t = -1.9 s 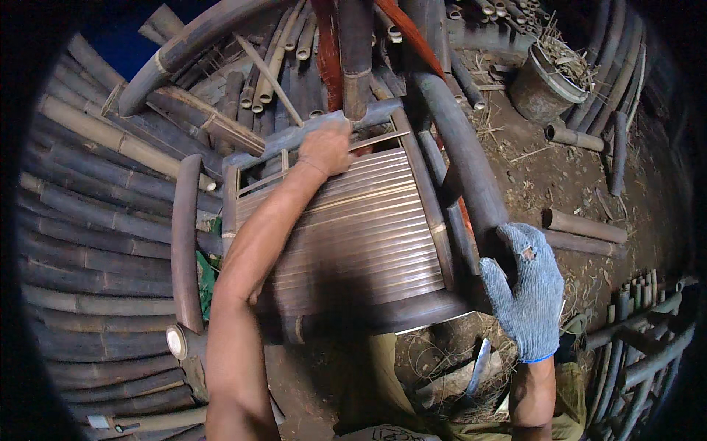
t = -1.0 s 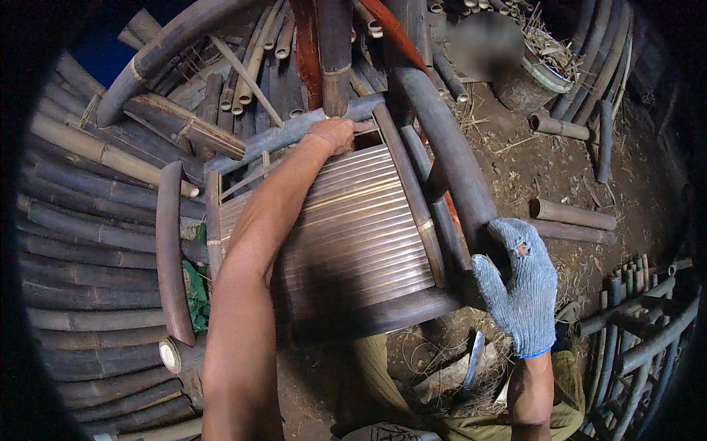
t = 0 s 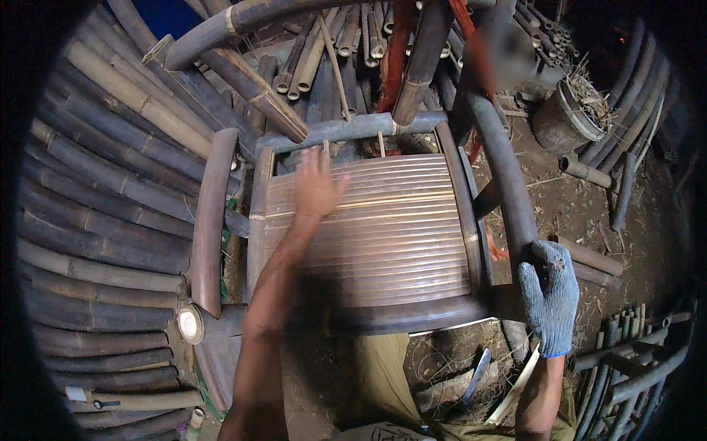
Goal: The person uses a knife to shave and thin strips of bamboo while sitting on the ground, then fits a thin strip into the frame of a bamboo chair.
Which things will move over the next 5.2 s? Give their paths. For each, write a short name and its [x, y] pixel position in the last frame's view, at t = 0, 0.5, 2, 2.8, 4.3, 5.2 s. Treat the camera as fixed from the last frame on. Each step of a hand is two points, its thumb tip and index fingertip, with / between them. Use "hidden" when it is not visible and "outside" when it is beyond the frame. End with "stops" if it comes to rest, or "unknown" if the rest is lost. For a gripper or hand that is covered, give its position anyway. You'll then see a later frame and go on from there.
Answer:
large knife with wooden handle: [476, 377] [476, 377] [476, 377] [476, 377] [497, 415] [488, 415]
wide split section of dark bamboo: [515, 386] [515, 386] [515, 386] [548, 342] [514, 426] [509, 417]
left hand: [354, 176]/[332, 155] [347, 184]/[350, 165] [447, 333]/[472, 293] [533, 373]/[534, 328] outside/[503, 409] [494, 418]/[501, 414]
right hand: [529, 268]/[540, 249] [533, 266]/[540, 251] [545, 285]/[547, 269] [520, 386]/[525, 383] outside outside

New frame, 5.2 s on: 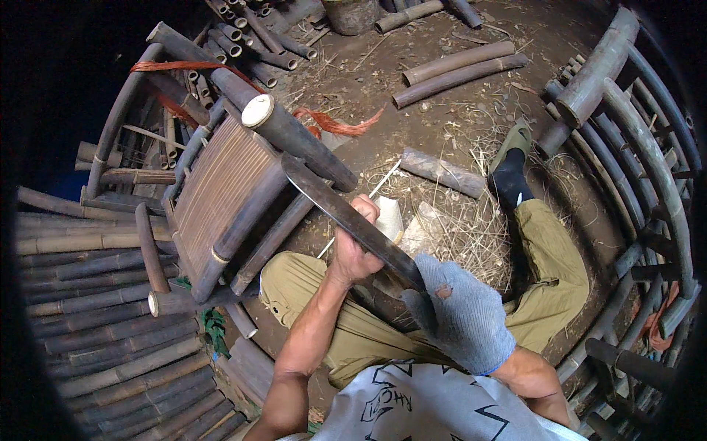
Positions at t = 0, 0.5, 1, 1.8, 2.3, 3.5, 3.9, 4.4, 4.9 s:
large knife with wooden handle: [370, 237] [370, 236] [411, 241] [372, 228] [371, 230] [404, 138] [406, 170] [414, 171] [429, 235]
wide split section of dark bamboo: [386, 220] [385, 220] [376, 209] [385, 218] [386, 219] [386, 193] [377, 190] [386, 190] [388, 186]
left hand: [384, 237]/[370, 224] [383, 234]/[368, 226] [383, 229]/[364, 207] [386, 245]/[370, 218] [386, 239]/[369, 217] [402, 140]/[403, 115] [398, 117]/[388, 101] [412, 93]/[399, 94] [406, 95]/[397, 91]
right hand: [413, 297]/[423, 274] [414, 294]/[428, 274] [445, 306]/[449, 287] [404, 289]/[422, 273] [404, 289]/[421, 275] [416, 177]/[437, 168] [411, 191]/[426, 186] [421, 199]/[436, 190] [437, 260]/[449, 257]

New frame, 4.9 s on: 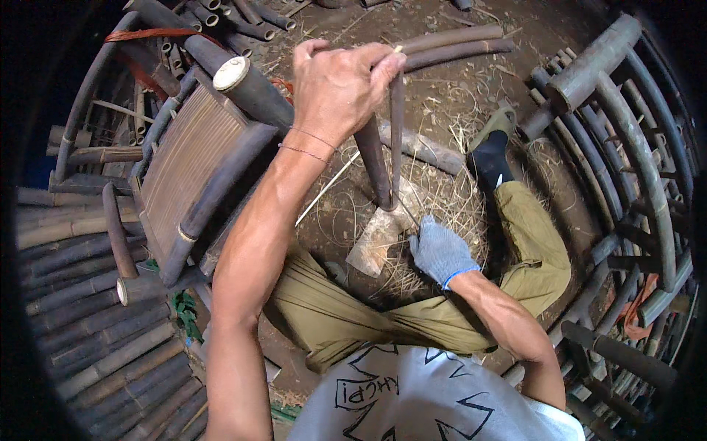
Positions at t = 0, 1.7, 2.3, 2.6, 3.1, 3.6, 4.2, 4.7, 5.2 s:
large knife with wooden handle: [407, 209] [410, 151] [425, 138] [406, 152] [427, 166] [394, 215] [368, 235] [388, 251] [398, 213]
wide split section of dark bamboo: [371, 152] [361, 134] stops
bamboo strip with pale inner face: [397, 127] [399, 150] [409, 146] [386, 135] [401, 172] [376, 173] [337, 206] [266, 131] [348, 206]
narrow split bamboo strip: hidden hidden hidden hidden hidden [382, 157] [343, 189] [328, 164] [344, 237]
left hand: [396, 58]/[385, 55] [385, 146]/[384, 127] [380, 98]/[376, 68] [424, 41]/[414, 31] [427, 97]/[413, 91] [383, 115]/[367, 115] [293, 173]/[280, 186] [85, 119]/[134, 69] [251, 279]/[293, 236]
right hand: [415, 236]/[427, 233] [419, 226]/[435, 209] [436, 216]/[447, 207] [420, 193]/[432, 197] [433, 215]/[451, 214] [402, 246]/[415, 243] [393, 261]/[398, 257] [408, 266]/[410, 260] [413, 236]/[416, 241]

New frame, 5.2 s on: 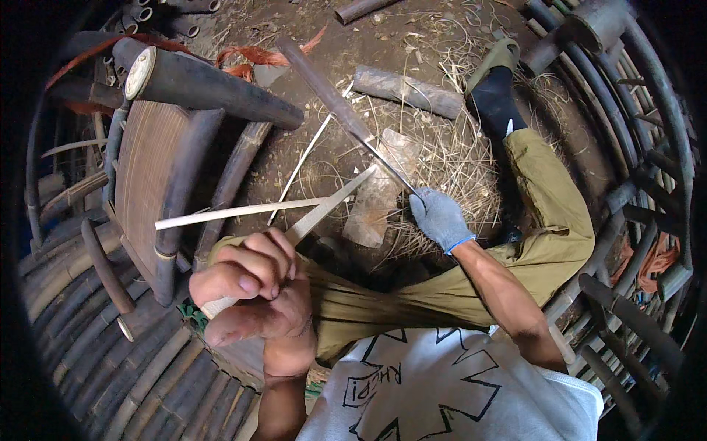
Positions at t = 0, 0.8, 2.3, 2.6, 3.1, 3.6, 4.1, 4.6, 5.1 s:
large knife with wooden handle: [392, 173] [370, 176] [387, 163] [455, 72] [372, 217] [426, 108] [360, 191] [426, 92] [371, 194]
bamboo strip with pale inner face: [313, 218] [289, 202] [391, 138] [405, 191] [378, 157] [390, 195] [364, 172] [389, 204] [370, 182]
left hand: [209, 360]/[245, 282] [184, 332]/[226, 257] [376, 247]/[375, 229] [364, 309]/[365, 284] [367, 229]/[388, 235] [362, 295]/[370, 263] [340, 239]/[367, 228] [343, 302]/[368, 271] [353, 253]/[365, 225]
right hand: [414, 199]/[418, 202] [390, 195]/[394, 195] [412, 197]/[435, 182] [478, 113]/[491, 117] [404, 243]/[423, 224] [448, 145]/[463, 143] [400, 226]/[423, 206] [455, 132]/[474, 127] [405, 226]/[433, 210]

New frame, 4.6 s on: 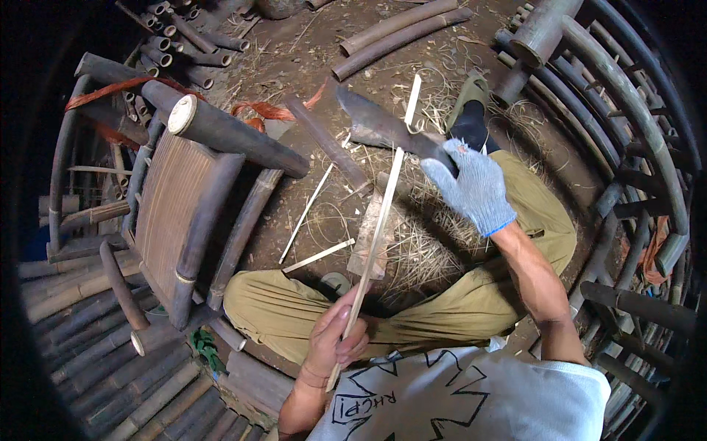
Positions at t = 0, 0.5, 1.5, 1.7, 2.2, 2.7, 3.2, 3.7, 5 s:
large knife with wooden handle: [403, 135] [365, 218] [479, 87] [427, 144] [428, 134] [358, 240] [370, 171] [347, 256] [341, 251]
bamboo strip with pale inner face: [380, 226] [364, 210] [386, 231] [192, 235] [383, 258] [345, 208] [358, 234] [350, 218] [351, 214]
left hand: [345, 309]/[367, 285] [352, 267]/[363, 247] [336, 324]/[354, 302] [259, 281]/[257, 263] [348, 279]/[363, 264] [344, 256]/[355, 253] [349, 303]/[351, 282] [343, 270]/[345, 245] [329, 256]/[348, 252]
right hand: [428, 163]/[446, 158] [394, 242]/[416, 228] [471, 123]/[481, 126] [421, 181]/[428, 197] [406, 160]/[415, 172] [375, 261]/[403, 245] [403, 190]/[425, 179] [374, 272]/[390, 250] [365, 267]/[391, 241]

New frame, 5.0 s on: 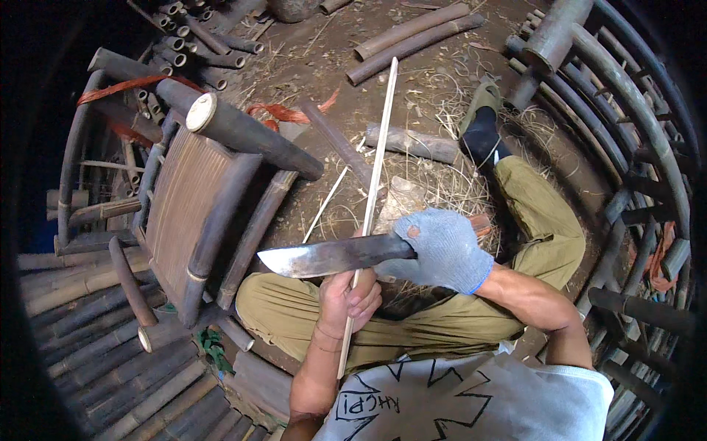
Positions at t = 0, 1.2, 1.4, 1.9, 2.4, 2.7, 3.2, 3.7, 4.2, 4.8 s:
large knife with wooden handle: [359, 251] [407, 167] [466, 142] [404, 206] stops
bamboo strip with pale inner face: [369, 215] [390, 234] [396, 245] [167, 176] [162, 174] [162, 174] [170, 178] [158, 173] [164, 176] [163, 181]
left hand: [347, 256]/[366, 252] [372, 286]/[383, 266] [364, 326]/[376, 302] [148, 184]/[152, 182] [154, 170]/[164, 172] [157, 166]/[165, 170] [168, 175]/[169, 182] [167, 142]/[175, 116] [177, 140]/[187, 129] [177, 168]/[163, 173]
right hand: [383, 267]/[408, 242] [421, 195]/[441, 183] [466, 133]/[477, 136] [425, 219]/[431, 195] [233, 52]/[220, 30] [214, 104]/[210, 85] [210, 112]/[206, 97] [211, 112]/[206, 96] [214, 113]/[207, 97] [285, 44]/[280, 56]

